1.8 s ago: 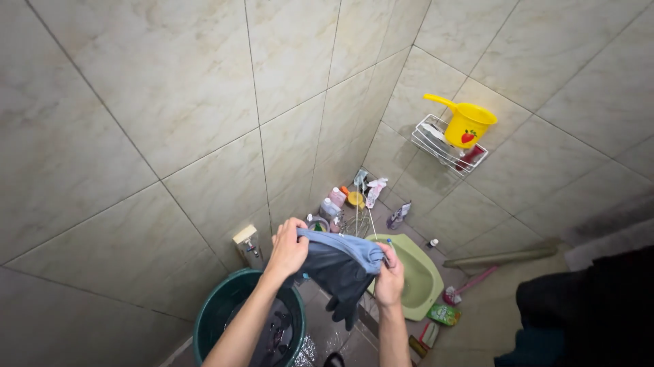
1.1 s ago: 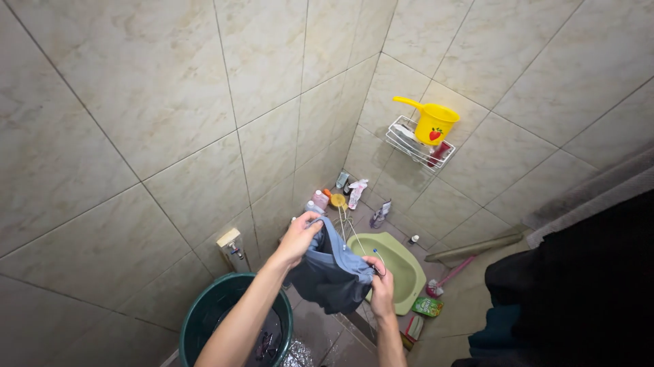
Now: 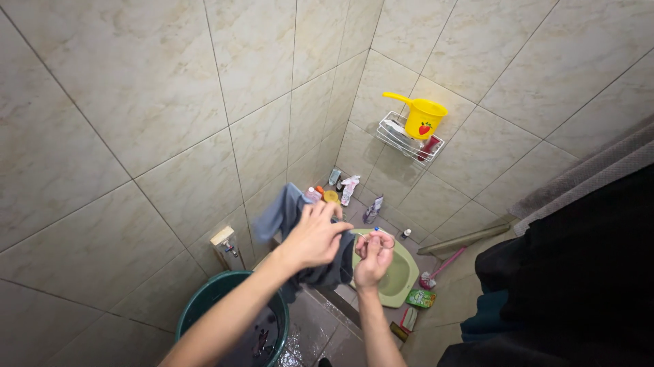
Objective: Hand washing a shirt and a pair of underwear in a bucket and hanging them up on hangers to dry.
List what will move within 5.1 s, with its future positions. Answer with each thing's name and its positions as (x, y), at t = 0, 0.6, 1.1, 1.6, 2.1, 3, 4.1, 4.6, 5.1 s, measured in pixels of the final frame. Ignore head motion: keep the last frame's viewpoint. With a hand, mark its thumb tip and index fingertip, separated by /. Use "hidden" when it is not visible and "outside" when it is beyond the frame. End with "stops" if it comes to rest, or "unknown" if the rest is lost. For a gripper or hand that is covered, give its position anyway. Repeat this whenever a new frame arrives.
blue-grey T-shirt: (290, 222) (300, 259) (303, 242) (324, 247) (337, 254) (449, 250) (523, 238) outside outside
wire hanger with blue tip: (353, 233) (342, 229) (317, 195) (326, 194) (363, 192) (489, 223) (570, 226) outside hidden
left hand: (342, 240)/(348, 230) (321, 216)/(326, 209) (296, 199)/(309, 193) (309, 199)/(319, 192) (349, 201)/(355, 194) (421, 202)/(423, 198) (506, 191)/(512, 184) outside unknown
right hand: (373, 237)/(370, 234) (360, 254)/(354, 245) (374, 250)/(372, 238) (380, 240)/(383, 218) (404, 231)/(406, 228) (519, 259)/(520, 257) (579, 306)/(584, 301) outside unknown

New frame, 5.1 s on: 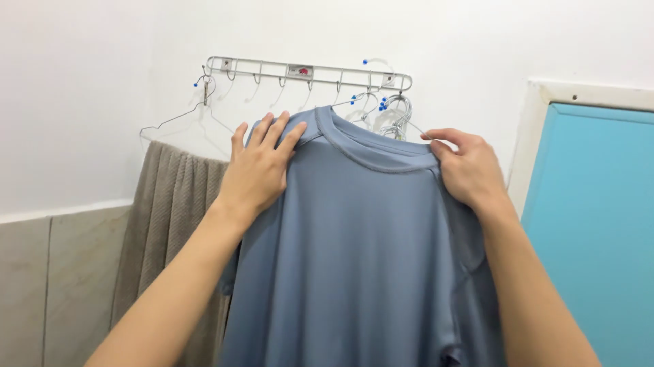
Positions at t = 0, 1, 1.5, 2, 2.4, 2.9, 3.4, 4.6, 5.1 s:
blue-grey T-shirt: (358, 250) (363, 275) (363, 275) (363, 275) (363, 275) hidden hidden hidden hidden
wire hanger with blue tip: (373, 100) (368, 113) hidden hidden hidden hidden hidden hidden hidden
left hand: (288, 156)/(302, 125) (287, 229)/(291, 193) outside outside outside unknown
right hand: (435, 145)/(427, 138) (387, 240)/(406, 198) outside/(319, 361) outside outside unknown

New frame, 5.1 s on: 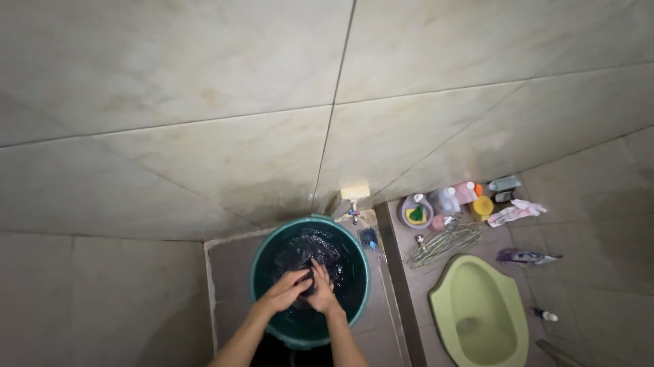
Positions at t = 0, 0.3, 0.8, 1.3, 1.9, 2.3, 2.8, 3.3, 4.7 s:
navy underwear with maroon waistband: (308, 280) (302, 269) (311, 276) (318, 267) (322, 257) (328, 274) (323, 271) (315, 261) (315, 290)
left hand: (311, 278)/(313, 274) (280, 271)/(283, 266) (310, 307)/(306, 257) (309, 269)/(321, 245) (323, 301)/(314, 230) (307, 265)/(319, 248) (309, 272)/(327, 256) (303, 267)/(304, 258) (305, 285)/(317, 272)
right hand: (300, 293)/(307, 259) (314, 273)/(317, 263) (317, 281)/(318, 265) (308, 296)/(332, 233) (322, 267)/(327, 233) (358, 248)/(319, 246) (306, 289)/(304, 276) (307, 275)/(322, 265) (301, 313)/(300, 301)

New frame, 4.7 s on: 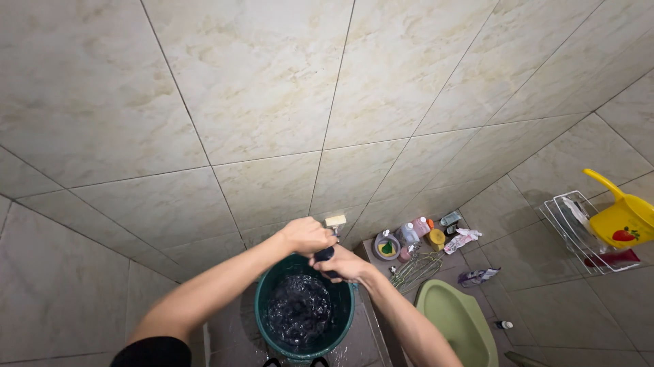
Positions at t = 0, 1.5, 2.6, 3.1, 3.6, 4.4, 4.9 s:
navy underwear with maroon waistband: (325, 256) (329, 252) (317, 260) (310, 259) (319, 249) (327, 232) (330, 241)
left hand: (318, 252)/(326, 242) (320, 259)/(328, 244) (308, 267)/(306, 261) (308, 275)/(305, 270) (317, 254)/(317, 243) (332, 239)/(313, 204) (323, 233)/(320, 220)
right hand: (317, 267)/(314, 263) (337, 250)/(335, 238) (324, 261)/(324, 252) (318, 261)/(320, 250) (328, 249)/(328, 231) (349, 220)/(351, 221) (348, 231)/(348, 213)

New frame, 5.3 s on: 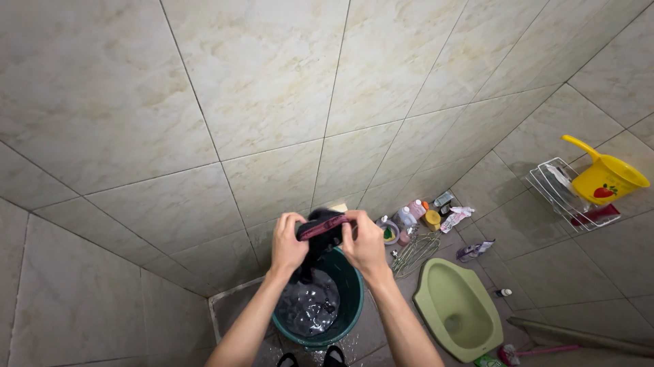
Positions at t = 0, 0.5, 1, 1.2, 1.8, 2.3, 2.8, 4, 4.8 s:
navy underwear with maroon waistband: (321, 236) (333, 250) (323, 242) (328, 244) (356, 242) (411, 236) (435, 247) (401, 259) (411, 255)
wire hanger with blue tip: hidden hidden hidden hidden hidden hidden hidden (443, 224) (467, 227)
left hand: (304, 233)/(302, 221) (279, 246)/(289, 243) (251, 228)/(252, 217) (260, 224)/(268, 218) (303, 211)/(302, 213) (362, 212)/(361, 212) (425, 253)/(430, 239) (404, 265)/(402, 255) (409, 263)/(411, 251)
right hand: (346, 222)/(348, 215) (388, 219)/(380, 209) (397, 236)/(399, 225) (395, 237)/(397, 227) (415, 252)/(419, 244) (468, 251)/(469, 241) (444, 241)/(444, 230) (440, 228)/(442, 228) (484, 232)/(487, 232)

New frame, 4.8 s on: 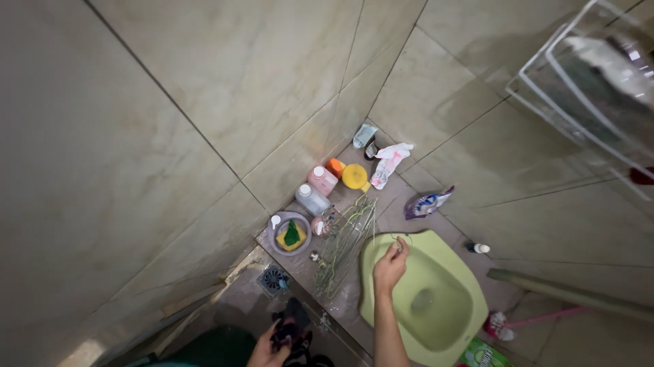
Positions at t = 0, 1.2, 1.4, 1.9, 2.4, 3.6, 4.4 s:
navy underwear with maroon waistband: (291, 328) outside outside hidden hidden hidden hidden
wire hanger with blue tip: (365, 243) outside outside outside hidden hidden hidden
left hand: (290, 347)/(290, 319) outside unknown
right hand: (393, 245)/(399, 240) outside outside unknown

